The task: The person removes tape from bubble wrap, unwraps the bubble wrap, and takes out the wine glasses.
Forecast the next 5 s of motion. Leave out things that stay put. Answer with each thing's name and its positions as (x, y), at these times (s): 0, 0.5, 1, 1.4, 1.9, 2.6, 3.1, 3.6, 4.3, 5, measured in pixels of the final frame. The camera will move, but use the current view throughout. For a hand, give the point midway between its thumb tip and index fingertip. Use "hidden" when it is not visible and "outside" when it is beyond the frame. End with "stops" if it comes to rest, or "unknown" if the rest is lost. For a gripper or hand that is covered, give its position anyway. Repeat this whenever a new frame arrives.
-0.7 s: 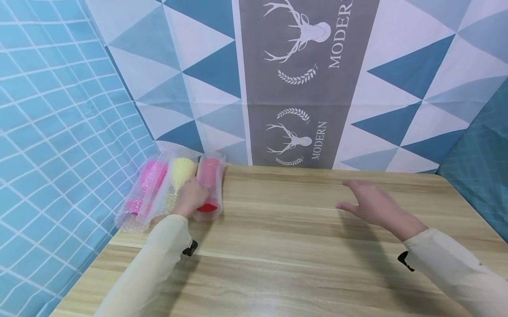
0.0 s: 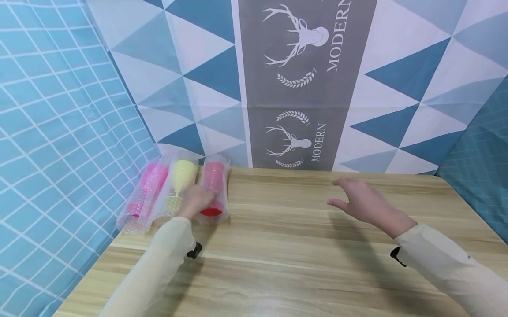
red plastic wine glass: (213, 187) (224, 193) (243, 200) (256, 206) (266, 210) (275, 213) (280, 215) stops
clear bubble wrap sheet: (214, 190) (224, 196) (243, 204) (257, 210) (267, 213) (276, 217) (282, 218) stops
left hand: (206, 195) (217, 203) (236, 213) (249, 222) (259, 226) (271, 227) (276, 229) stops
right hand: (328, 195) (327, 198) (325, 196) (318, 194) (306, 190) (293, 181) (287, 181) (285, 186) (285, 190) (285, 190)

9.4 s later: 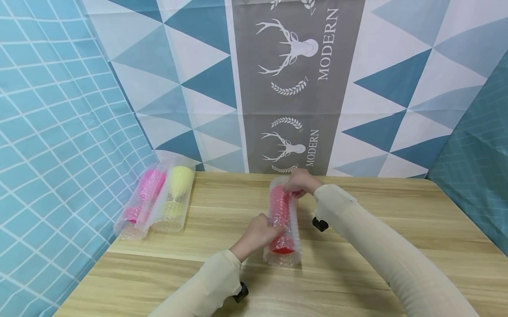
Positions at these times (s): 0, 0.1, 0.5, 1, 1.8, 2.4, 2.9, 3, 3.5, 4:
right hand: (285, 191) (285, 191) (286, 191) (287, 188) (291, 191) (293, 192) (297, 196) stops

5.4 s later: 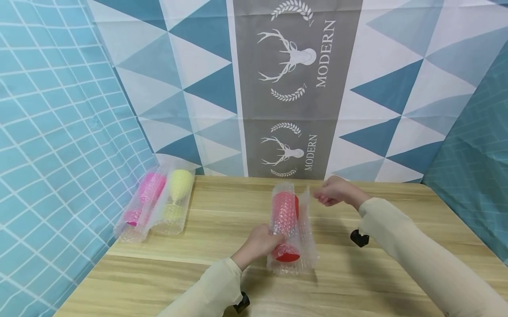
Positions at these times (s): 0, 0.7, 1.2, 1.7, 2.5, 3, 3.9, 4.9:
clear bubble wrap sheet: (291, 229) (301, 232) (302, 232) (301, 232) (301, 234) (301, 234) (290, 236) (286, 237)
left hand: (277, 243) (279, 244) (281, 246) (281, 245) (278, 235) (287, 232) (247, 231) (226, 244)
right hand: (314, 199) (331, 213) (338, 218) (324, 225) (323, 238) (323, 239) (324, 238) (330, 240)

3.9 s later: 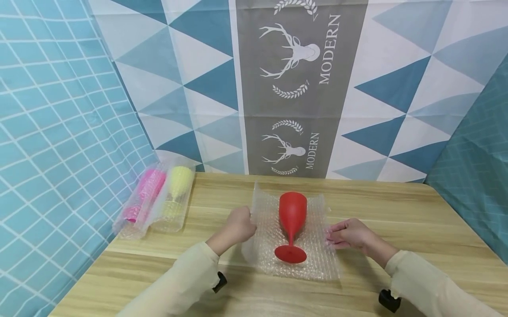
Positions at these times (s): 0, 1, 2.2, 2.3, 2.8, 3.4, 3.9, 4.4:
left hand: (247, 231) (226, 243) (230, 245) stops
right hand: (324, 238) (331, 240) (330, 244) (330, 244) (334, 236) (326, 217) (307, 200) (300, 195)

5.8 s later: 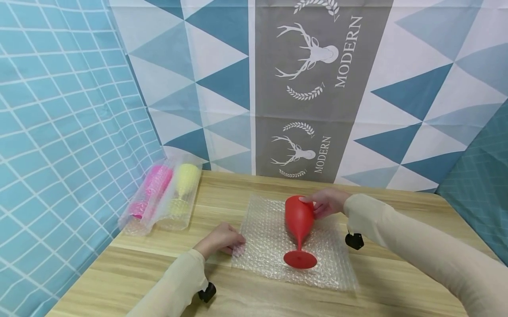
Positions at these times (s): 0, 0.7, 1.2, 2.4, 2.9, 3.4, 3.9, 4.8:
red plastic wine glass: (299, 226) (290, 226) (288, 227) (290, 234) (294, 240) (299, 246) (300, 252) (313, 230)
right hand: (301, 204) (285, 204) (283, 203) (284, 206) (289, 214) (296, 224) (296, 234) (311, 213)

